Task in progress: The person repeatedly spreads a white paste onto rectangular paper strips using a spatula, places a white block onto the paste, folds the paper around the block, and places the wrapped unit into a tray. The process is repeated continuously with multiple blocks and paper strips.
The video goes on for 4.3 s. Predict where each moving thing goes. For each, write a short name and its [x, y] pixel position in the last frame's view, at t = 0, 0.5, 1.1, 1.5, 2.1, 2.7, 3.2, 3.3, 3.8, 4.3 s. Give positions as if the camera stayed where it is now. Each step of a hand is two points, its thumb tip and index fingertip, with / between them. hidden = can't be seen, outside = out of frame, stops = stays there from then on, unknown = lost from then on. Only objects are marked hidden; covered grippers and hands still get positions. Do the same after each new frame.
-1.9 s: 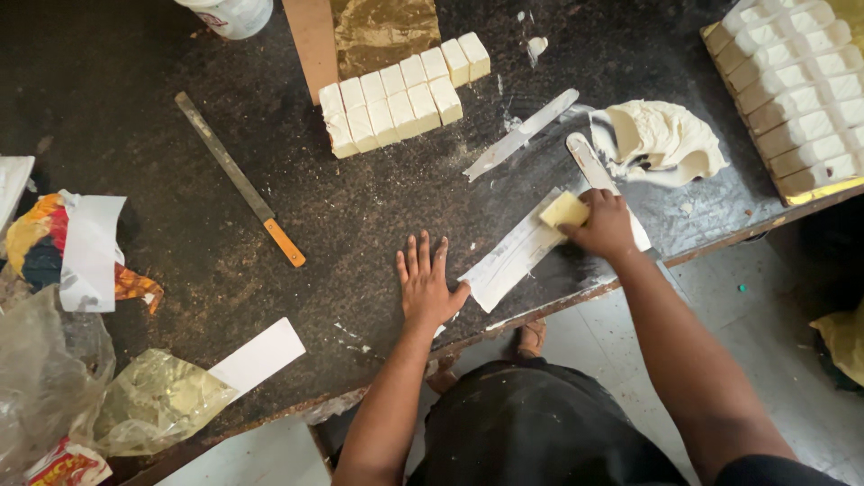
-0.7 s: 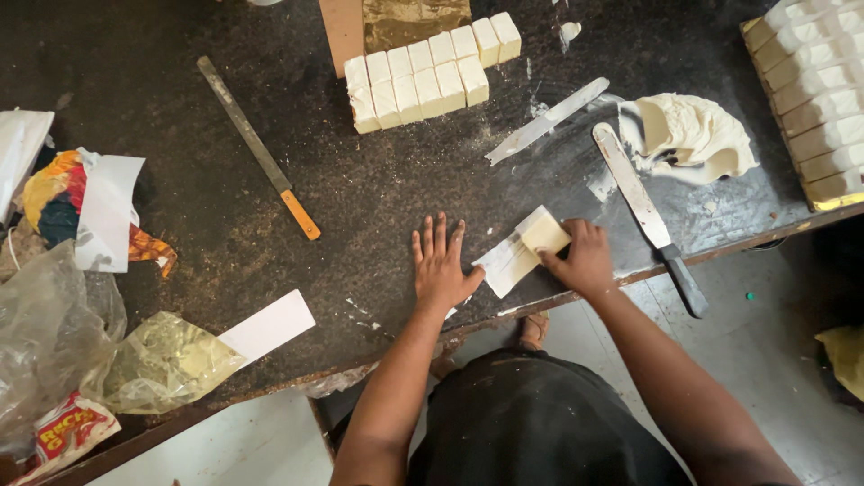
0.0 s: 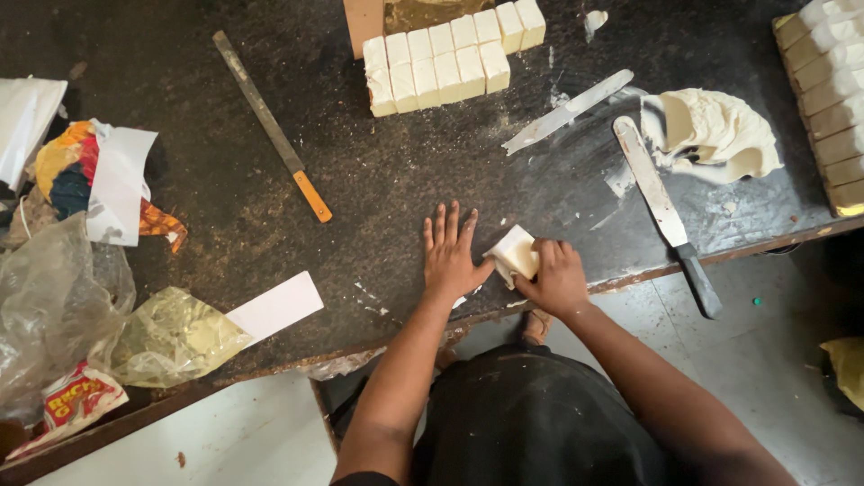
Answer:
cream-topped cake block: [518, 255] [503, 268] [768, 215] outside outside outside outside stops
white paper strip: [510, 252] [499, 264] [770, 211] outside outside outside outside stops
white paper strip: [120, 185] [120, 185] [120, 185] [120, 185] [120, 185] [120, 185] [120, 185] [120, 185] [120, 185] outside
left hand: [492, 259]/[473, 209] [462, 273]/[449, 248] [584, 259]/[568, 211] [741, 228]/[708, 184] [759, 229]/[729, 183] outside outside outside [426, 217]/[411, 201] [297, 319]/[307, 304]
right hand: [520, 276]/[537, 244] [508, 286]/[521, 255] [723, 253]/[740, 195] outside outside outside outside outside [456, 247]/[415, 203] [78, 126]/[81, 124]

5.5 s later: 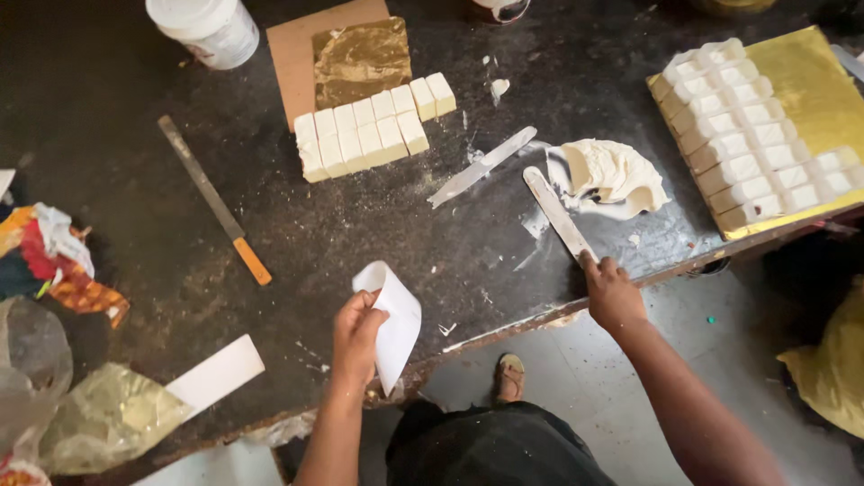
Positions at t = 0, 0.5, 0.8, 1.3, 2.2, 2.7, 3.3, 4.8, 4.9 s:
black-handled spatula: [575, 243] [549, 281] [418, 415] [565, 339] [559, 340] [545, 338] [531, 320] [520, 318] [521, 323]
white paper strip: [393, 321] [326, 382] [251, 408] [447, 296] [473, 304] [473, 286] [486, 278] hidden hidden
left hand: [383, 314]/[382, 312] [312, 377]/[307, 385] [256, 389]/[243, 396] [425, 278]/[426, 272] [467, 289]/[450, 275] [474, 290]/[482, 271] [465, 305]/[464, 294] unknown
right hand: [597, 291]/[587, 250] [555, 303]/[555, 279] [449, 421]/[436, 406] [580, 383]/[573, 346] [574, 354]/[566, 324] [558, 358]/[559, 324] [551, 330]/[546, 304] [490, 338]/[487, 315] [497, 357]/[502, 346]

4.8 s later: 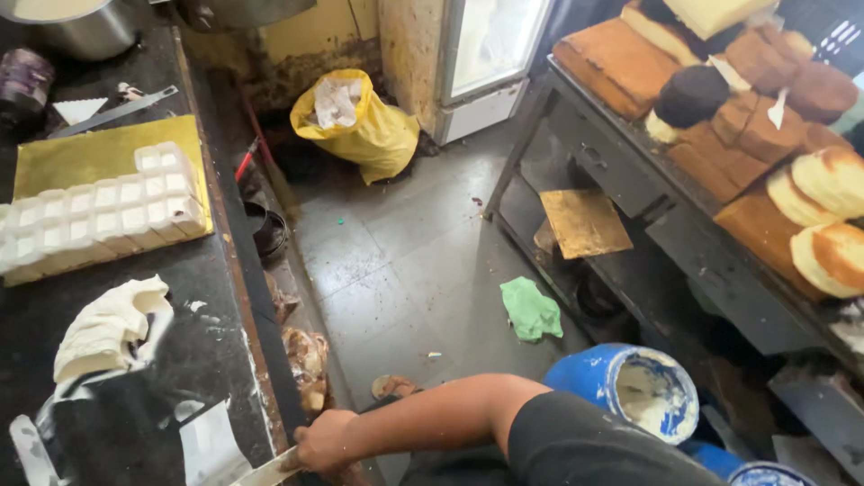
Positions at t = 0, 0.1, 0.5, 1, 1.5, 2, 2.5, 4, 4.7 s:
black-handled spatula: [274, 470] [284, 461] [270, 482] [275, 442] [274, 391] [194, 350] stops
white paper strip: hidden hidden [236, 467] [253, 455] [267, 435] [270, 430] [296, 432] [234, 452] [265, 462]
cream-topped cake block: outside outside outside outside outside outside outside [277, 354] [207, 426]
right hand: [323, 470]/[298, 472] [345, 457]/[338, 448] [323, 451]/[294, 452] [334, 424]/[299, 416] [325, 372]/[296, 370] [241, 333]/[212, 332] [155, 480]/[67, 476] [291, 339]/[256, 298] [224, 416]/[165, 398]

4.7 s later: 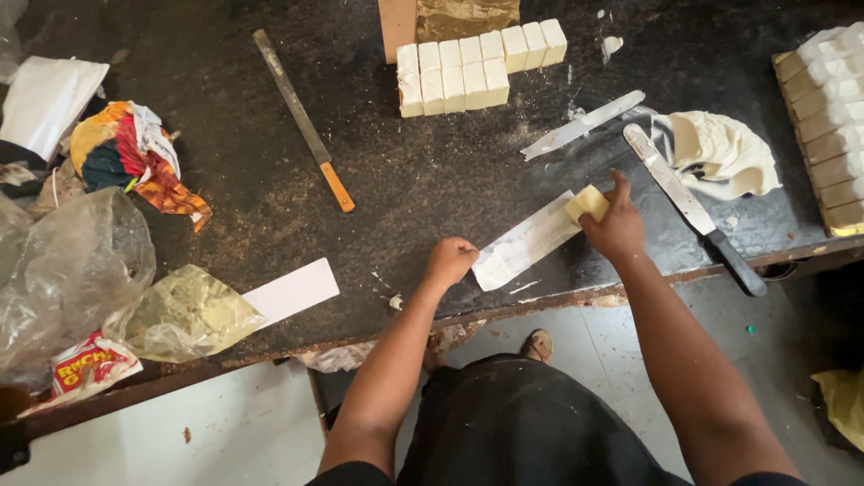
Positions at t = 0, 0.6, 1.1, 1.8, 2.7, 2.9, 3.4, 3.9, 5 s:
white paper strip: [528, 242] [527, 240] [526, 243] [520, 245] [506, 250] [499, 251] [492, 254] [471, 263] outside
cream-topped cake block: [586, 207] [580, 197] [584, 201] [565, 220] [528, 235] [511, 242] [496, 247] [463, 265] outside
left hand: [476, 253]/[475, 253] [475, 252]/[474, 252] [473, 252]/[475, 253] [471, 256]/[475, 255] [466, 257]/[466, 237] [466, 258]/[465, 237] [462, 269]/[464, 260] [445, 284]/[443, 274] [790, 254]/[763, 207]
right hand: [584, 216]/[617, 172] [579, 210]/[608, 170] [582, 213]/[612, 175] [556, 235]/[597, 199] [531, 249]/[550, 231] [510, 259]/[532, 235] [502, 268]/[522, 241] [476, 289]/[487, 261] outside

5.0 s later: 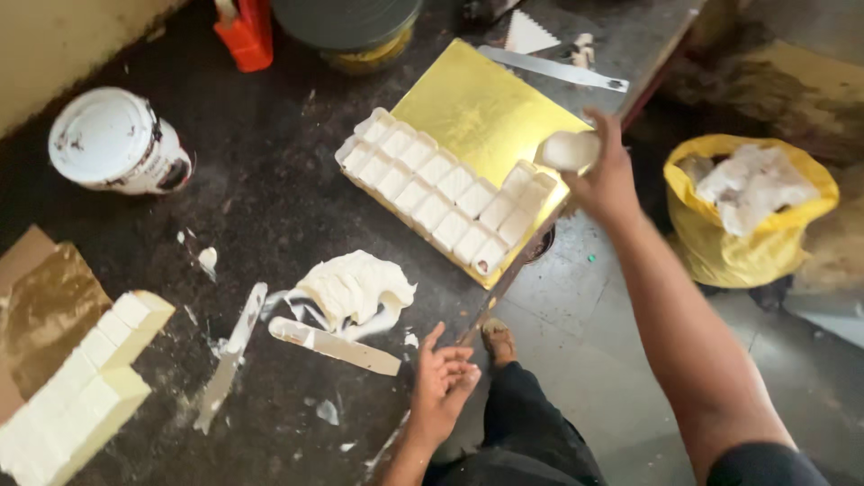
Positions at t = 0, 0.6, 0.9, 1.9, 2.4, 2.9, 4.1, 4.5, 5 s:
black-handled spatula: [367, 358] [367, 358] [367, 358] [367, 358] [367, 358] [367, 358] [367, 358] [525, 202] [557, 252]
white paper strip: [567, 151] [501, 123] hidden hidden hidden hidden outside stops
cream-topped cake block: [567, 151] [501, 123] hidden hidden hidden hidden outside stops
white paper strip: hidden hidden hidden hidden hidden hidden [357, 341] [375, 298] [373, 303]
left hand: [471, 375]/[438, 328] [481, 324]/[448, 292] [375, 308]/[380, 299] outside outside outside [366, 374]/[343, 358] [390, 344]/[363, 332] [389, 351]/[362, 336]
right hand: [558, 180]/[584, 120] [525, 161]/[491, 152] [400, 238]/[372, 207] outside outside outside [441, 274]/[433, 244] [550, 215]/[546, 202] [582, 265]/[568, 242]

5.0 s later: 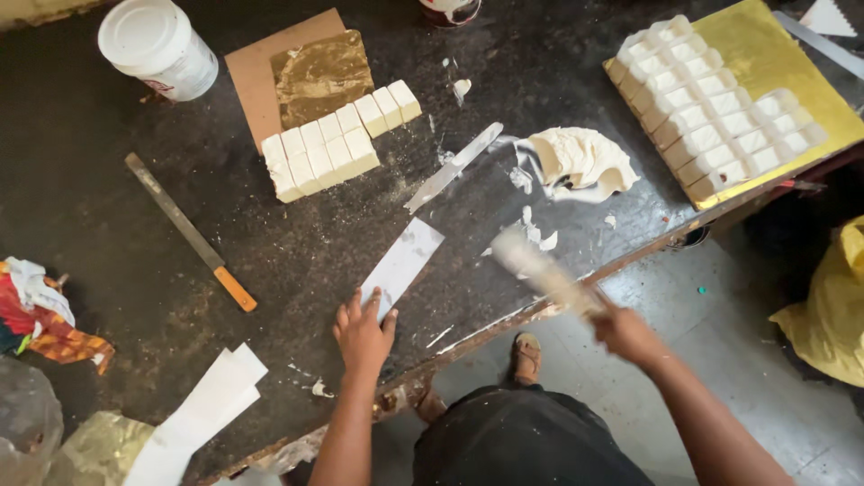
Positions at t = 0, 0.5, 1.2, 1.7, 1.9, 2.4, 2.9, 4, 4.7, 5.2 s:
black-handled spatula: [581, 300] [608, 230] [618, 278] [595, 356] [591, 281] [553, 301] [537, 316] [498, 335] [532, 283] [421, 361]
white paper strip: [400, 267] [401, 268] [397, 274] [403, 268] [410, 269] [376, 277] [388, 273] [427, 274] [434, 282] [424, 276]
left hand: [394, 314]/[377, 290] [394, 317]/[379, 291] [393, 319]/[376, 294] [397, 315]/[383, 289] [400, 318]/[387, 291] [383, 325]/[359, 305] [389, 319]/[370, 298] [416, 318]/[406, 289] [409, 334]/[402, 308] [374, 338]/[372, 316]
right hand: [597, 323]/[594, 297] [599, 262]/[606, 227] [631, 310]/[610, 284] [599, 355]/[597, 349] [606, 313]/[604, 272] [556, 315]/[556, 280] [550, 350]/[538, 311] [506, 345]/[500, 313] [528, 300]/[527, 279] [435, 389]/[430, 356]

